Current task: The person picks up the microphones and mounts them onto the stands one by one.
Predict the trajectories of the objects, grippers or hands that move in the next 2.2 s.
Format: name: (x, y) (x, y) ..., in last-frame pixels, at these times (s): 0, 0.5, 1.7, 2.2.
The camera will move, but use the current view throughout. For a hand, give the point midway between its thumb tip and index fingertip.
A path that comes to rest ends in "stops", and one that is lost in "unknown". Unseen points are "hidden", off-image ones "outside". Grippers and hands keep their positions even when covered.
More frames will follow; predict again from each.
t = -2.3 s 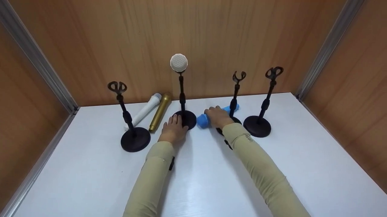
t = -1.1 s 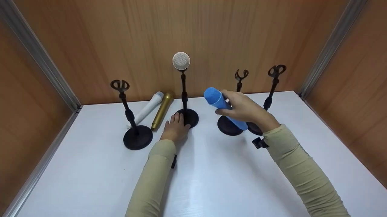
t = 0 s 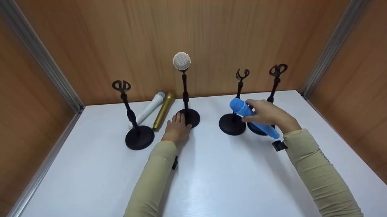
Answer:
blue microphone: (254, 118) (255, 110) (254, 120) (247, 123)
black microphone stand: (237, 100) (237, 100) (237, 107) (228, 113)
left hand: (184, 119) (191, 124) (234, 110) (226, 116)
right hand: (241, 112) (249, 95) (250, 102) (243, 111)

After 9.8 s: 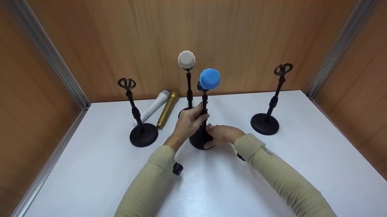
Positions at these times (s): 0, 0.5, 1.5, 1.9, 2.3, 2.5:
blue microphone: (208, 81) (208, 81) (206, 85) (208, 83) (209, 74) (208, 71)
left hand: (206, 110) (206, 113) (206, 113) (205, 108) (205, 100) (206, 99)

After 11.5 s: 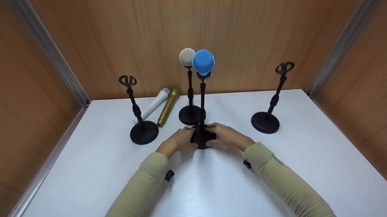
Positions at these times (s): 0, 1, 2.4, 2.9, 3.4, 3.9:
blue microphone: (203, 64) (215, 62) (232, 52) (233, 49) stops
black microphone stand: (203, 112) (210, 110) (223, 98) (224, 95) stops
left hand: (195, 137) (201, 135) (214, 123) (215, 118) unknown
right hand: (203, 137) (210, 135) (223, 123) (224, 119) stops

